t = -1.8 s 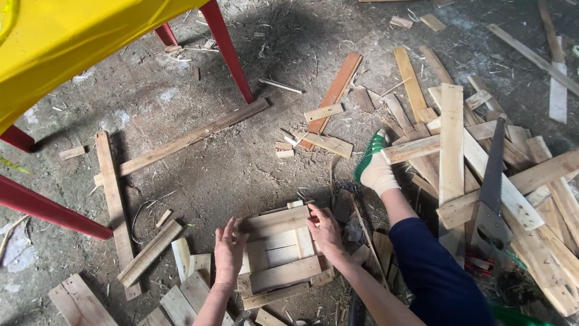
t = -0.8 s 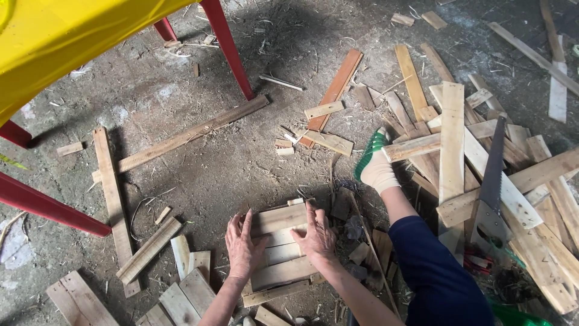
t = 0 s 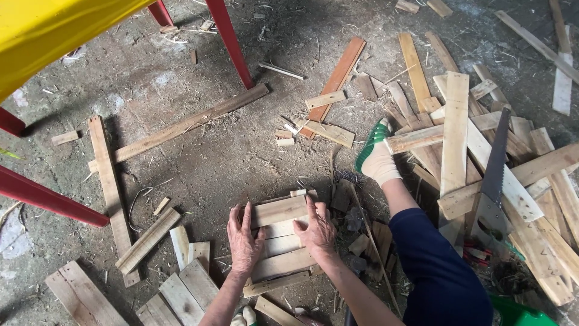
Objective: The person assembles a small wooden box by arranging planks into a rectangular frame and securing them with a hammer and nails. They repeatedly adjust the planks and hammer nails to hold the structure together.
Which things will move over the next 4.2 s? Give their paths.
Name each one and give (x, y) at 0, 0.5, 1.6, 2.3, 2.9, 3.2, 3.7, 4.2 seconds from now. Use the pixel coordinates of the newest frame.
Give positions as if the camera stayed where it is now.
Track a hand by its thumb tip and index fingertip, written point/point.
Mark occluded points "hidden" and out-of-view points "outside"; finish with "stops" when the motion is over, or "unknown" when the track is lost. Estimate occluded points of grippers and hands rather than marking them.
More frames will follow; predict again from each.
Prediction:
short loose wooden plank: (280, 211) (279, 211) (275, 212) (299, 210) (299, 210) (299, 210) (299, 210) (277, 209)
left hand: (264, 230)/(249, 203) (263, 230)/(249, 203) (243, 234)/(239, 217) (241, 294)/(252, 298) (238, 293)/(247, 299) (230, 287)/(233, 290) (241, 243)/(228, 226) (249, 265)/(241, 243)
right hand: (294, 223)/(310, 195) (294, 224)/(307, 195) (307, 219)/(316, 195) (378, 264)/(373, 250) (379, 280)/(375, 260) (368, 285)/(361, 268) (324, 235)/(319, 217) (300, 228)/(300, 192)

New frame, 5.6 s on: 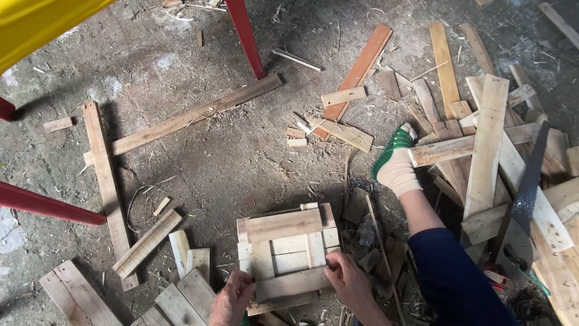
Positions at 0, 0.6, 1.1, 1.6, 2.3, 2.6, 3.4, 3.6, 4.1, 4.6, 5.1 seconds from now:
short loose wooden plank: (283, 225) (302, 209) (309, 260) (312, 270) stops
U-shaped wooden frame: (290, 275) (292, 268) (242, 231) (280, 240) (277, 247) stops
long thin wooden stick: hidden hidden hidden (381, 237) (387, 245) (344, 243) (322, 246) (322, 246) (313, 273) (288, 293) (288, 293)
left hand: (253, 290)/(250, 283) (288, 299)/(298, 268) (205, 227)/(215, 224) (252, 234)/(257, 225) (262, 224)/(268, 213) (272, 217)/(277, 206) (276, 216)/(278, 210) (276, 216)/(277, 211) (261, 232)/(261, 230) (241, 259)/(243, 251) (240, 263)/(243, 254)
right hand: (329, 271)/(329, 259) (320, 232)/(322, 203) (321, 285)/(331, 259) (382, 261)/(383, 256) (388, 259)/(389, 255) (362, 259)/(361, 254) (345, 270)/(349, 262) (346, 268)/(345, 263) (334, 292)/(334, 291) (309, 315)/(309, 315) (311, 317)/(310, 316)

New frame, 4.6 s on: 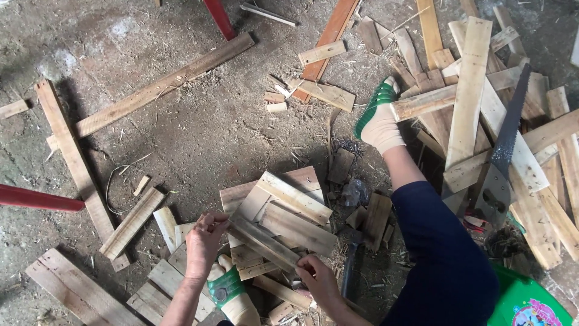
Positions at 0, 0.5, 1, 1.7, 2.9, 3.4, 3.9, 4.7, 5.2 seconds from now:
long thin wooden stick: (276, 254) (277, 253) (283, 249) (374, 201) (365, 205) stops
left hand: (225, 227)/(226, 218) (225, 230)/(226, 221) (224, 229)/(226, 221) (231, 226)/(229, 211) (219, 235)/(224, 224) (228, 232)/(225, 222) (223, 228)/(217, 217) (261, 267)/(267, 273) (263, 268)/(269, 276)
right hand: (298, 271)/(298, 271) (300, 272)/(300, 271) (300, 272)/(299, 270) (372, 226)/(373, 219) (326, 225)/(327, 208) (327, 223)/(326, 207) (317, 257)/(328, 223) (329, 228)/(310, 203) (327, 220)/(321, 204)

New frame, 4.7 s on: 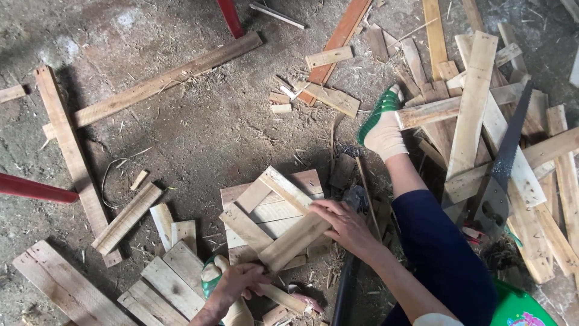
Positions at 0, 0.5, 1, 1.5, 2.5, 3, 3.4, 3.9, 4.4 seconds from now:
short loose wooden plank: (295, 241) (292, 240) (294, 239) (295, 240) (293, 251) (353, 190) (345, 197) (285, 213) (279, 210)
U-shaped wooden frame: (261, 204) (261, 204) (261, 204) (261, 204) (257, 206) (248, 204) (265, 252) (268, 262) (269, 263)
left hand: (260, 268)/(265, 275) (262, 269)/(268, 278) (265, 271)/(271, 275) (256, 265)/(260, 272) (245, 251)/(268, 234) (244, 254)/(258, 229) (224, 226)/(246, 229) (237, 230)/(232, 224) (252, 212)/(246, 196)
right hand: (329, 232)/(312, 206) (327, 224)/(323, 207) (328, 222)/(324, 207) (321, 227)/(322, 204) (315, 239)/(301, 221) (357, 224)/(365, 204) (351, 229)/(360, 208) (300, 231)/(309, 203) (297, 234)/(306, 199)

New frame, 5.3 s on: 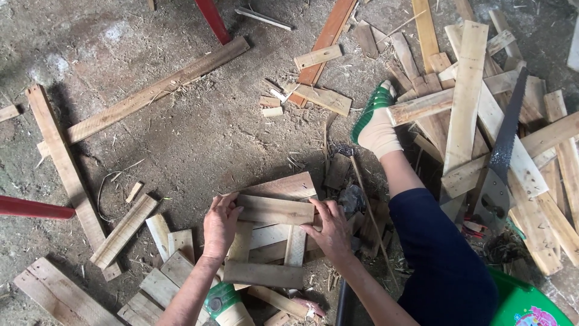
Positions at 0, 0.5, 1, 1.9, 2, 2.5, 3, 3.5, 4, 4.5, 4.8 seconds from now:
short loose wooden plank: (275, 210) (275, 206) (273, 208) (271, 205) (271, 205) (271, 205) (271, 205) (271, 205) (262, 198) stops
U-shaped wooden frame: (264, 265) (264, 265) (264, 265) (271, 263) (272, 263) (280, 258) (279, 260) (277, 252) stops
left hand: (243, 211)/(238, 196) (242, 208)/(237, 193) (239, 206)/(233, 196) (232, 257)/(230, 256) (234, 260)/(232, 258) (241, 270)/(239, 267) (242, 277)/(241, 273) (240, 271)/(239, 264) (241, 228)/(224, 192) (236, 224)/(230, 190) (235, 223)/(230, 190)
right hand: (301, 229)/(310, 201) (302, 225)/(311, 198) (305, 226)/(314, 197) (306, 278)/(305, 277) (309, 277)/(308, 276) (317, 269)/(318, 265) (318, 269)/(316, 263) (319, 250)/(322, 244) (300, 201)/(306, 176) (298, 200)/(303, 179) (298, 200)/(303, 180)

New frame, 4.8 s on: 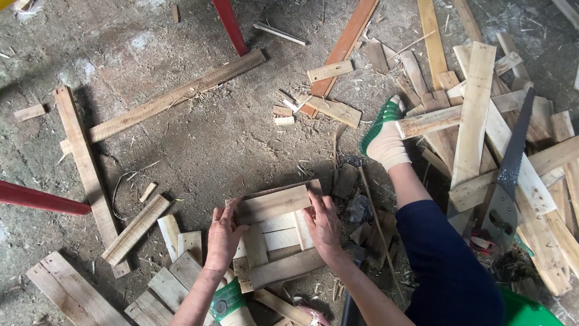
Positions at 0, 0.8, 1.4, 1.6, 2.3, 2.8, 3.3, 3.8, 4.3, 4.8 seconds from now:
short loose wooden plank: (272, 205) (274, 203) (272, 205) (273, 205) (256, 189) (200, 170) (226, 179) (232, 182) stops
U-shaped wooden frame: (284, 259) (283, 260) (282, 262) (282, 261) (279, 259) (357, 202) (344, 209) (303, 230) (260, 241) (309, 262)
left hand: (242, 232)/(239, 198) (241, 227)/(238, 198) (245, 228)/(247, 196) (246, 229)/(246, 196) (229, 214)/(233, 191) (181, 209)/(195, 192) (205, 215)/(211, 198) (210, 204)/(207, 188) (233, 249)/(236, 239) (265, 258)/(261, 242)
right hand: (305, 212)/(311, 192) (301, 251)/(303, 234) (297, 272)/(287, 253) (298, 273)/(287, 252) (300, 278)/(291, 252) (368, 219)/(351, 208) (358, 217)/(342, 212) (317, 270)/(318, 243) (268, 278)/(273, 243) (395, 292)/(391, 280)

